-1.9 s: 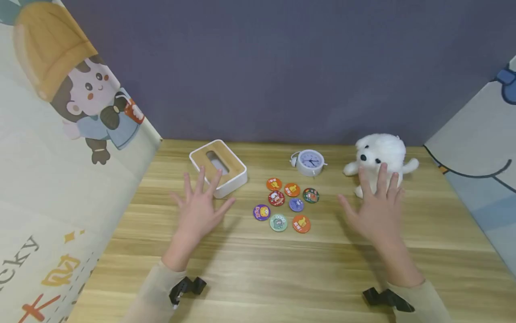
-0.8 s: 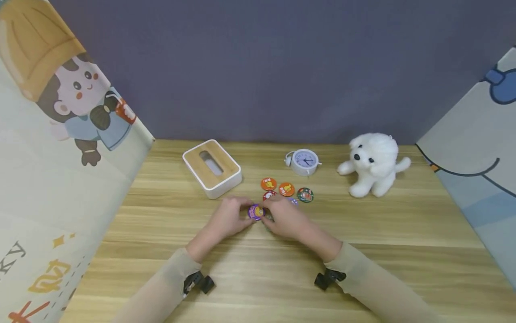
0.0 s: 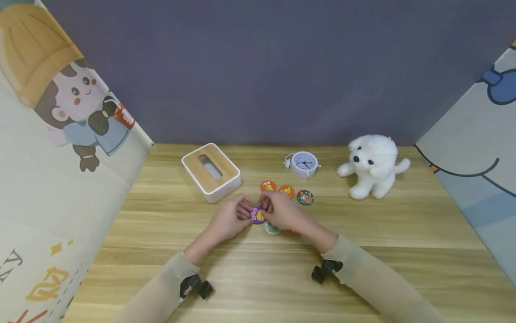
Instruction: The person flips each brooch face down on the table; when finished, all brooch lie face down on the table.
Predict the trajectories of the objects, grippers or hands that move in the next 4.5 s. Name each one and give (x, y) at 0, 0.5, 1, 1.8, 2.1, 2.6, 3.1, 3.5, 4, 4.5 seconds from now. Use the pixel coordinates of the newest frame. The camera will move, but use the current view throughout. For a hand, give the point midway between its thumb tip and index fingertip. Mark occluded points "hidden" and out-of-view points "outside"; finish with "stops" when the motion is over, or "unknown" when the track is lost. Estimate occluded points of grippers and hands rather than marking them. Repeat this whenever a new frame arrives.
light green round brooch: (272, 228) (272, 228) (272, 228) (272, 228) (273, 225) (273, 222) (272, 216) (274, 205) (275, 210) (274, 218)
left hand: (254, 215) (255, 215) (254, 219) (260, 217) (274, 224) (274, 225) (272, 216) (274, 210) (274, 212) (275, 226)
right hand: (263, 211) (264, 213) (262, 215) (274, 218) (278, 222) (279, 224) (280, 216) (280, 209) (282, 213) (283, 224)

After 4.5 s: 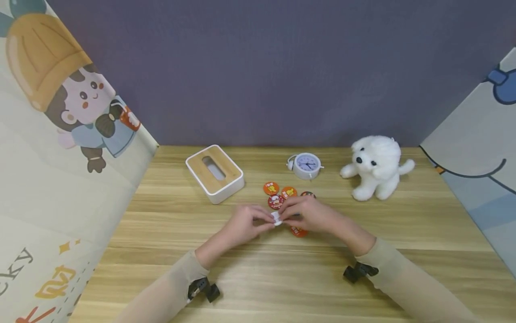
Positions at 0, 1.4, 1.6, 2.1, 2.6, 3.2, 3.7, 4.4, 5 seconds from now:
dark red round brooch: (276, 202) (276, 202) (276, 202) (277, 202) (275, 202) (272, 198) (274, 186) (273, 185) (271, 191)
left hand: (277, 227) (276, 222) (276, 209) (279, 204) (277, 202) (273, 197) (271, 184) (271, 189) (272, 196)
right hand: (285, 225) (285, 218) (287, 209) (282, 206) (279, 205) (279, 198) (282, 183) (279, 188) (279, 200)

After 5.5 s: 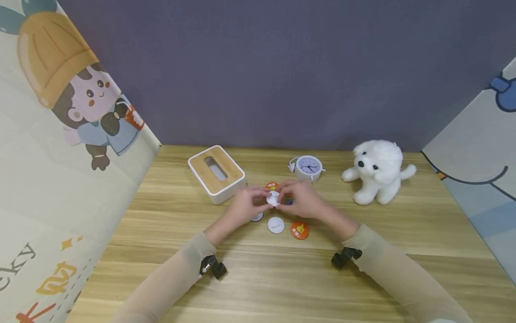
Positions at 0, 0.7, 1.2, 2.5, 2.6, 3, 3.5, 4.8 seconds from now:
orange round brooch: (272, 188) (272, 188) (272, 189) (273, 178) (273, 177) (274, 176) (275, 178) (269, 187)
left hand: (274, 202) (274, 208) (273, 201) (272, 179) (272, 179) (272, 177) (273, 175) (271, 191)
right hand: (280, 207) (279, 212) (281, 196) (274, 180) (275, 178) (278, 173) (281, 176) (275, 192)

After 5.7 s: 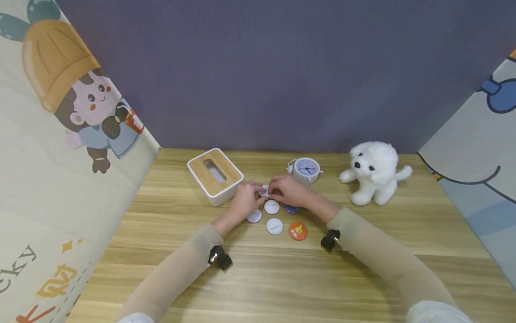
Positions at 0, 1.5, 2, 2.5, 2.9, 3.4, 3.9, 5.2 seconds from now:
orange round brooch: hidden (287, 193) (287, 190) (285, 183) (285, 181) (285, 176) (286, 174) (285, 180)
left hand: (269, 195) (287, 192) (288, 189) (284, 182) (285, 181) (288, 175) (290, 175) (289, 182)
right hand: (271, 197) (293, 195) (293, 192) (293, 183) (292, 180) (293, 180) (294, 179) (293, 186)

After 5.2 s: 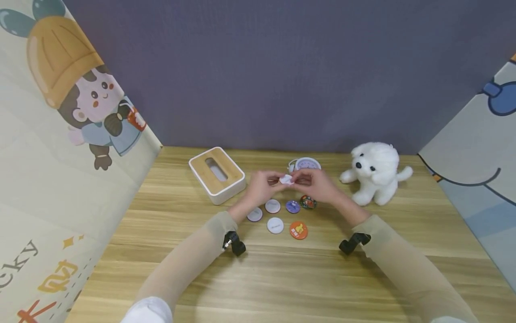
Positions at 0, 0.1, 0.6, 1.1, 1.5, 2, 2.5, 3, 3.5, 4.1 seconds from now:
orange round brooch: (286, 179) (286, 181) (287, 186) stops
left hand: (290, 181) (290, 183) (290, 188) (288, 190) (288, 191) (288, 191) (292, 192) (294, 205) stops
right hand: (294, 186) (294, 186) (295, 192) (294, 195) (292, 196) (292, 195) (300, 196) (297, 208) stops

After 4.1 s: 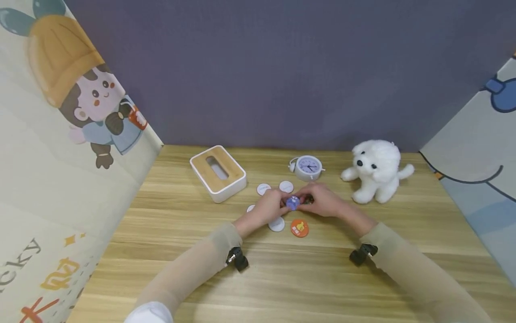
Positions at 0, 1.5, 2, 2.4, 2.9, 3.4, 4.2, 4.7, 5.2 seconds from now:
blue round brooch: (293, 203) (295, 186) (295, 195) (294, 199) stops
orange round brooch: (299, 228) (299, 228) (299, 228) (299, 228) (299, 228) (299, 228) (300, 228) (301, 230) (300, 215)
left hand: (296, 204) (295, 188) (295, 199) (296, 203) (295, 206) (295, 209) (299, 225) (301, 233) (301, 218)
right hand: (297, 205) (298, 190) (297, 198) (298, 203) (298, 206) (298, 208) (308, 221) (306, 234) (306, 217)

